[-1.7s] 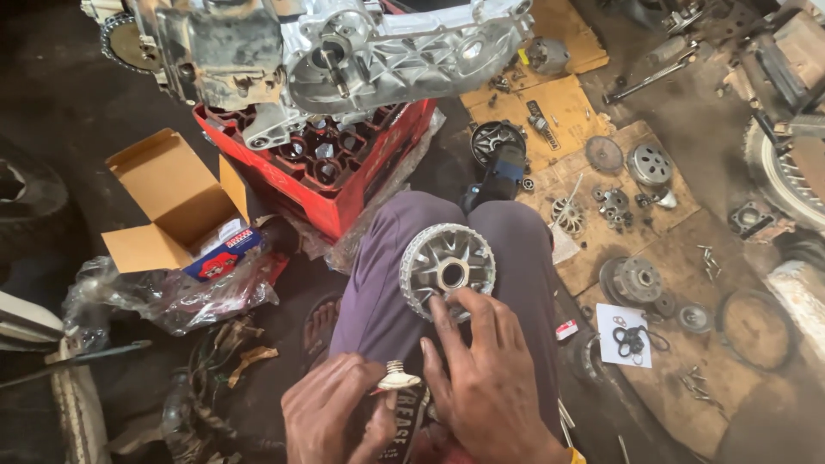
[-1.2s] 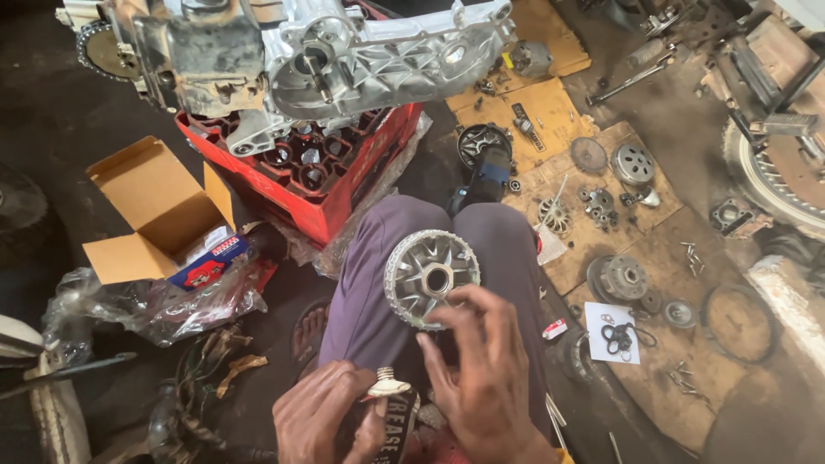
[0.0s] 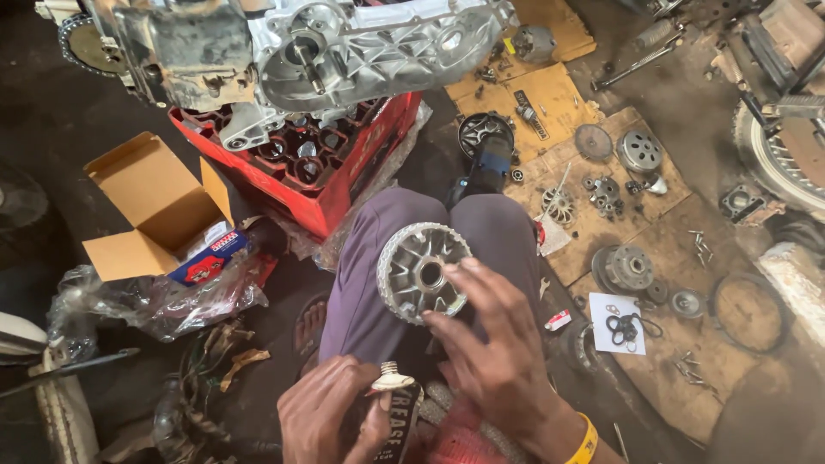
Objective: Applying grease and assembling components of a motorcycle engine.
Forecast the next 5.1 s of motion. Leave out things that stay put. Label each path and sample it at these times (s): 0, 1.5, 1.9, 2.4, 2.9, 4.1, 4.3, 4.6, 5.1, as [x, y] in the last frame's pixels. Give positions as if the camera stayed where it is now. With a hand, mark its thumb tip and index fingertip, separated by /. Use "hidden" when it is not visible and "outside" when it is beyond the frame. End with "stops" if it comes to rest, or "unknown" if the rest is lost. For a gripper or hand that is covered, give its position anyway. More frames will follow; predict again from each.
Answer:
black grease tube: [394, 415] [394, 411] [397, 415] [401, 415] [429, 406] [448, 431] [454, 431] [455, 436] [448, 422]
left hand: [381, 399]/[372, 375] [375, 406]/[374, 392] [380, 416]/[378, 394] [384, 418]/[381, 394] [408, 423]/[404, 396] [425, 435]/[417, 419] [429, 433]/[435, 417] [435, 445]/[434, 426] [439, 425]/[433, 405]
right hand: [439, 334]/[433, 312] [466, 360]/[450, 304] [439, 353]/[424, 306] [442, 342]/[429, 314] [464, 369]/[485, 291] [488, 407]/[471, 390] [498, 429]/[476, 390] [474, 440]/[457, 397] [462, 427]/[442, 385]

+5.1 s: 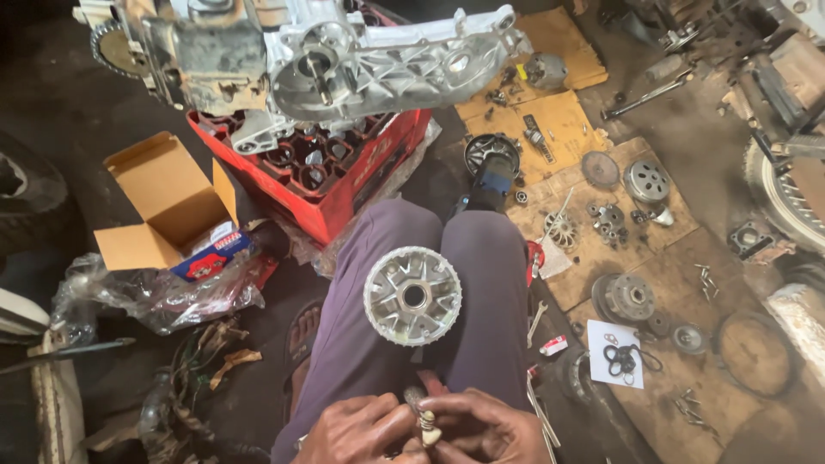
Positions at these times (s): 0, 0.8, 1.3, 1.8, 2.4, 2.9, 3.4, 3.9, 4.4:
silver variator pulley: [412, 295] [410, 265] [419, 260] [415, 260] [416, 262] [418, 260] [414, 261] stops
black grease tube: [427, 436] [357, 379] [362, 372] [363, 374] [363, 373] [367, 369] [368, 368] [382, 375] [397, 362]
left hand: [417, 438]/[413, 417] [340, 367]/[335, 348] [346, 355]/[347, 333] [350, 356]/[352, 328] [350, 357]/[354, 320] [356, 353]/[356, 326] [356, 359]/[355, 329] [389, 372]/[368, 345] [388, 382]/[378, 367]
right hand: [441, 442]/[425, 397] [384, 315]/[435, 194] [453, 318]/[423, 281] [438, 310]/[424, 291] [449, 303]/[442, 276] [461, 294]/[440, 270] [433, 309]/[398, 228] [390, 310]/[418, 212] [403, 381]/[409, 309]

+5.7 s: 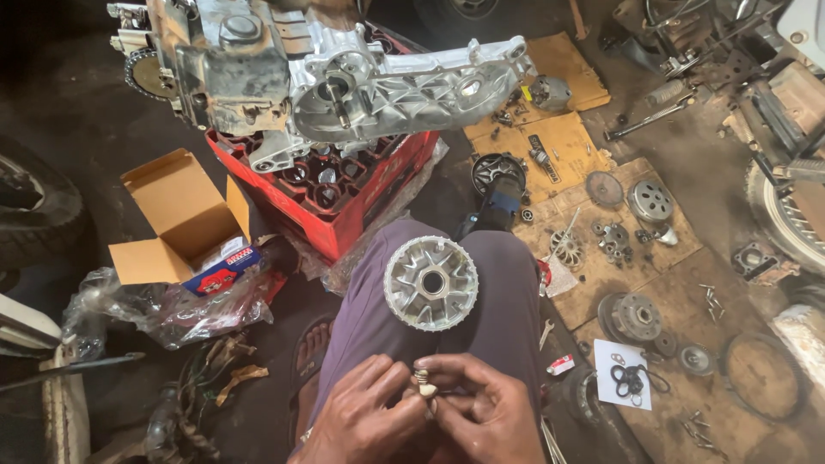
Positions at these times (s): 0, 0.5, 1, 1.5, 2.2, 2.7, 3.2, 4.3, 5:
left hand: [419, 422]/[409, 405] [409, 410]/[399, 399] [400, 403]/[394, 396] [404, 410]/[394, 392] [418, 424]/[407, 406] [420, 423]/[407, 422] [411, 414]/[399, 408] [409, 426]/[399, 402] [414, 427]/[403, 398]
right hand: [434, 404]/[426, 367] [460, 365]/[443, 314] [446, 344]/[451, 315] [494, 325]/[487, 292] [444, 422]/[451, 358] [437, 422]/[429, 379] [508, 317]/[478, 281] [509, 293]/[470, 278] [511, 309]/[479, 294]

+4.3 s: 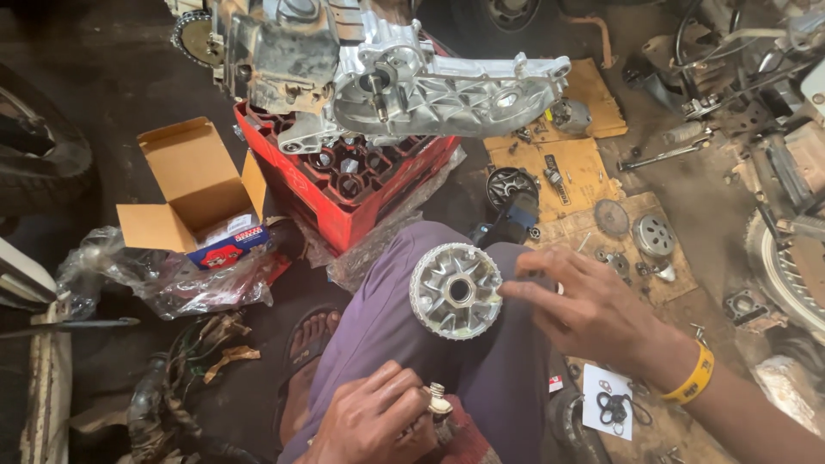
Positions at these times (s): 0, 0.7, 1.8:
right hand: [537, 309]/[503, 288] [537, 325]/[508, 306] [509, 342]/[487, 303]

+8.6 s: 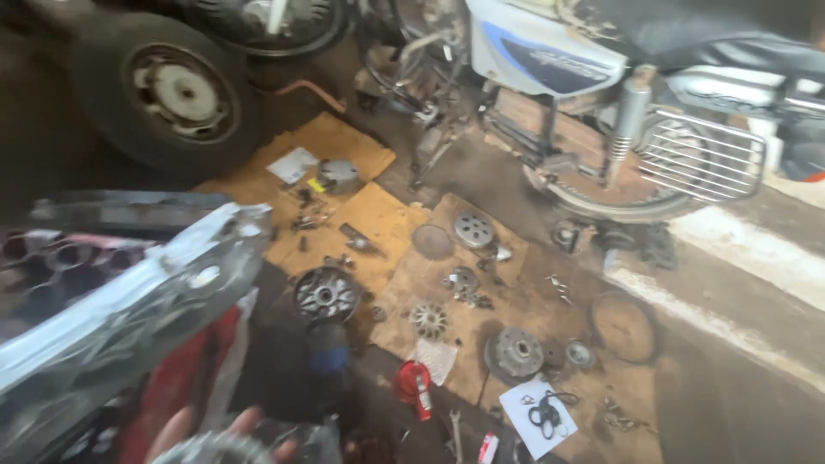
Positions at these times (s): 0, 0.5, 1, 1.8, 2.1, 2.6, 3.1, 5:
silver variator pulley: hidden [181, 452] outside outside outside outside outside hidden

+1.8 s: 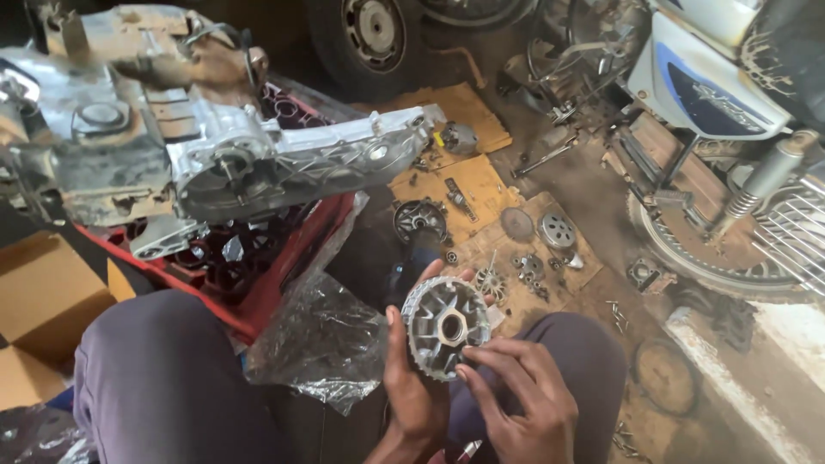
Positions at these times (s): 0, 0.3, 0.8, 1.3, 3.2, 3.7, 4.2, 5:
silver variator pulley: [446, 327] [448, 332] [453, 336] [447, 334] hidden hidden [369, 280] [384, 298]
small roller weight: hidden hidden hidden hidden hidden [552, 262] [530, 279] [428, 357]
right hand: [467, 369]/[474, 349] [494, 384]/[479, 358] [507, 399]/[476, 360] [506, 400]/[474, 363] unknown

